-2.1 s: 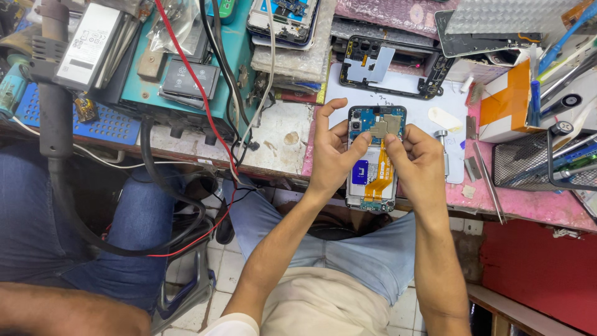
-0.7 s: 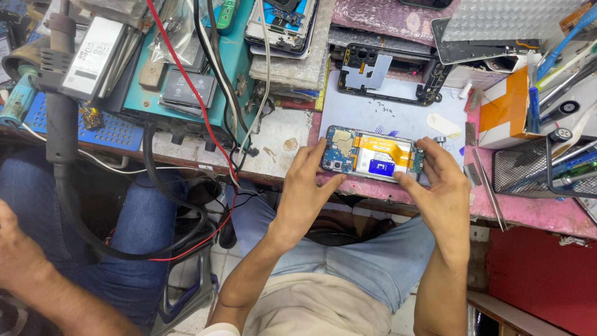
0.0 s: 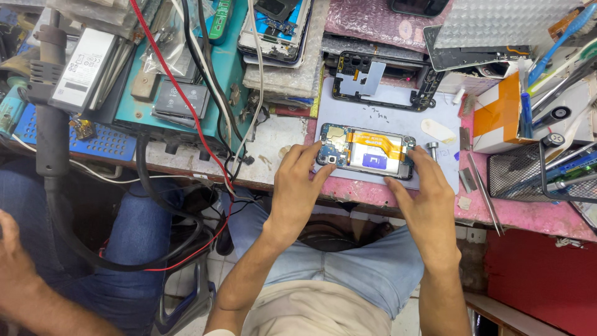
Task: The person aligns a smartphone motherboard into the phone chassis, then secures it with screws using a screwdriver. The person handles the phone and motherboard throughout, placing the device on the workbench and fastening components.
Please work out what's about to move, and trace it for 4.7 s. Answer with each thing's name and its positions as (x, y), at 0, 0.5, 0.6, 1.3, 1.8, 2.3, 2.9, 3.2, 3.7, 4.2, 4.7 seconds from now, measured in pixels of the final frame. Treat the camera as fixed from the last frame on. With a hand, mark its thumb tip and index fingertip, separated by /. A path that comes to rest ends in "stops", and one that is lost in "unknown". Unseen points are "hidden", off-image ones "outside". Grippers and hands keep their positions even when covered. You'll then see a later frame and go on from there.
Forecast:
left hand: (333, 168)/(321, 143) (330, 171)/(323, 144) (330, 170)/(323, 143) (345, 178)/(349, 145) (346, 176)/(347, 150) (341, 169)/(347, 151) (342, 171)/(350, 148) (342, 170)/(350, 149) (344, 171)/(349, 147) (345, 133)/(343, 99) (358, 104)/(334, 56)
right hand: (389, 180)/(411, 152) (380, 176)/(411, 149) (378, 176)/(408, 148) (369, 177)/(410, 147) (368, 174)/(411, 145) (369, 175)/(410, 148) (376, 169)/(411, 153) (376, 169)/(411, 152) (384, 165)/(409, 149) (439, 101)/(458, 80) (442, 95)/(452, 77)

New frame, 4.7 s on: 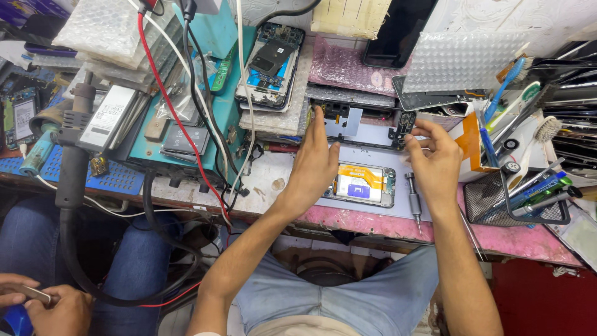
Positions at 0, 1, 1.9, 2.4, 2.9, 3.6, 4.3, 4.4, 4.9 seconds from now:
opened smartphone: (354, 184) (353, 184) (351, 184) (350, 184) (350, 187) (353, 185) (353, 199) (353, 199) (353, 189)
black phone mid-frame: (362, 126) (352, 181) (350, 184) (349, 184) (349, 187) (352, 185) (351, 198) (352, 198) (352, 189)
left hand: (336, 146)/(314, 109) (317, 204)/(320, 166) (321, 203)/(314, 154) (321, 204)/(315, 154) (320, 204)/(324, 157) (327, 198)/(324, 160) (328, 194)/(328, 179) (326, 196)/(330, 184) (327, 180)/(331, 170)
right hand: (408, 137)/(414, 122) (390, 210)/(402, 184) (391, 211)/(394, 199) (392, 210)/(394, 201) (395, 208)/(394, 202) (391, 202)/(394, 195) (396, 193)/(392, 183) (397, 194)/(393, 184) (390, 181)/(396, 158)

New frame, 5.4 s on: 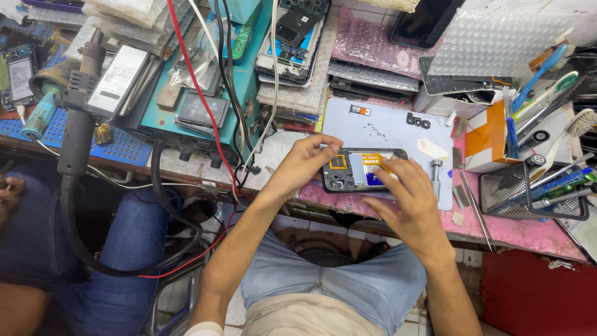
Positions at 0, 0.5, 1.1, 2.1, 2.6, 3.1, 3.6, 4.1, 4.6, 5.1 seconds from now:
opened smartphone: (365, 170) (366, 167) (366, 172) (354, 254) (366, 172) (364, 173) (371, 158) (368, 153) (377, 139) (373, 130)
black phone mid-frame: (365, 170) (366, 167) (366, 172) (354, 252) (366, 170) (364, 171) (371, 157) (368, 152) (377, 137) (373, 128)
left hand: (336, 149)/(343, 146) (327, 153)/(334, 144) (323, 159)/(321, 140) (352, 190)/(354, 198) (355, 123)/(361, 130) (351, 126)/(359, 133) (350, 148)/(357, 153) (345, 151)/(350, 147) (351, 165)/(356, 161) (353, 173)/(353, 151)
right hand: (368, 200)/(378, 171) (379, 185)/(371, 165) (374, 191)/(365, 173) (367, 229)/(367, 210) (396, 138)/(382, 140) (391, 139)/(378, 141) (396, 153)/(383, 148) (390, 163)/(376, 158) (398, 161)/(380, 155) (388, 164)/(374, 160)

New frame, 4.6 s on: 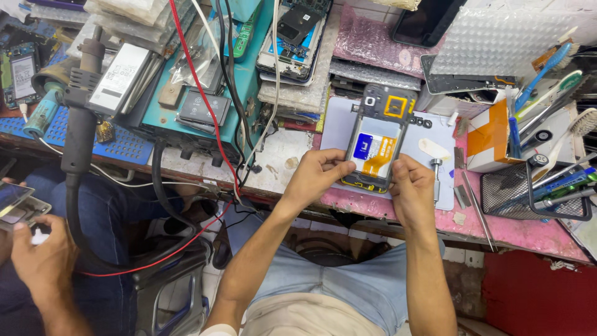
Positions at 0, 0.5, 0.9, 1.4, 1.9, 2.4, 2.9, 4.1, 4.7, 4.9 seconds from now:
opened smartphone: (378, 139) (374, 131) (369, 132) (365, 153) (370, 179) (368, 179) (362, 179) (360, 177) (360, 187) (361, 184)
black phone mid-frame: (378, 137) (374, 129) (369, 131) (365, 151) (370, 178) (368, 178) (362, 178) (361, 165) (358, 195) (359, 191)
left hand: (352, 166)/(357, 161) (354, 174)/(353, 151) (354, 177)/(353, 149) (354, 196)/(366, 186) (355, 201)/(359, 185) (356, 201)/(359, 185) (340, 189)/(343, 174) (336, 172)/(336, 158) (342, 210)/(349, 187) (334, 199)/(343, 176)
right hand: (399, 161)/(381, 155) (389, 165)/(375, 161) (381, 171)/(371, 159) (397, 187)/(380, 169) (399, 201)/(409, 179) (395, 201)/(396, 183) (384, 195)/(389, 170) (373, 195)/(390, 164) (368, 203)/(364, 183) (371, 201)/(371, 182)

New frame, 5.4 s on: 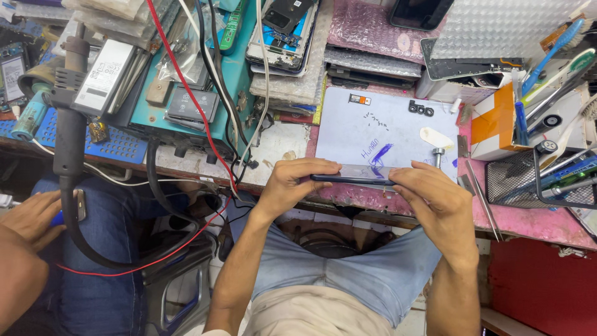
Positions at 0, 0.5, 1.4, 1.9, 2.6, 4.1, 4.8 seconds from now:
opened smartphone: (359, 175) (367, 166) (367, 162) (363, 162) (361, 162) (366, 161) (391, 148)
black phone mid-frame: (359, 180) (369, 165) (367, 160) (364, 160) (362, 160) (366, 159) (391, 148)
left hand: (326, 185)/(335, 167) (315, 184)/(327, 176) (358, 143)/(353, 122) (359, 141)/(351, 122) (356, 142)/(352, 122) (345, 158)/(350, 148) (399, 204)/(382, 165)
right hand: (397, 187)/(395, 174) (402, 187)/(402, 152) (383, 160)/(384, 145) (380, 160)/(382, 144) (378, 161)/(381, 144) (388, 163)/(384, 150) (414, 160)/(394, 132)

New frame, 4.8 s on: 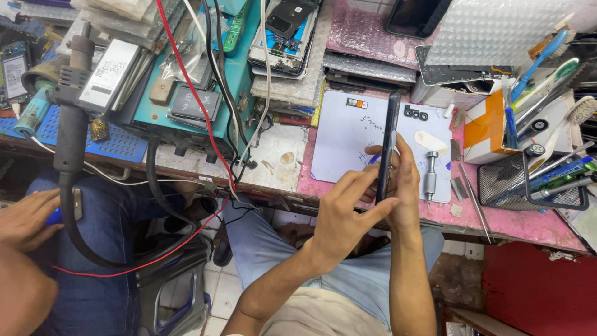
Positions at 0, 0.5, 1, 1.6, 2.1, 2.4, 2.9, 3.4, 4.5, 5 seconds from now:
opened smartphone: (388, 149) (403, 147) (411, 153) (412, 161) (412, 166) (412, 165) (410, 164) (412, 165) (401, 161) (403, 160)
black phone mid-frame: (388, 149) (406, 147) hidden hidden hidden hidden hidden hidden hidden hidden
left hand: (396, 204)/(379, 166) (413, 210)/(392, 165) (418, 222)/(414, 194) (348, 201)/(338, 197) (316, 164)/(312, 162) (318, 165)/(313, 163) (381, 230)/(380, 200) (386, 241)/(387, 205) (415, 218)/(423, 182) (413, 215)/(413, 178)
right hand: (411, 161)/(392, 134) (414, 164)/(386, 144) (451, 167)/(392, 134) (446, 158)/(391, 136) (450, 166)/(390, 143) (448, 165)/(388, 143) (449, 164)/(388, 142) (449, 165)/(390, 143) (435, 158)/(405, 146) (437, 155)/(399, 139)

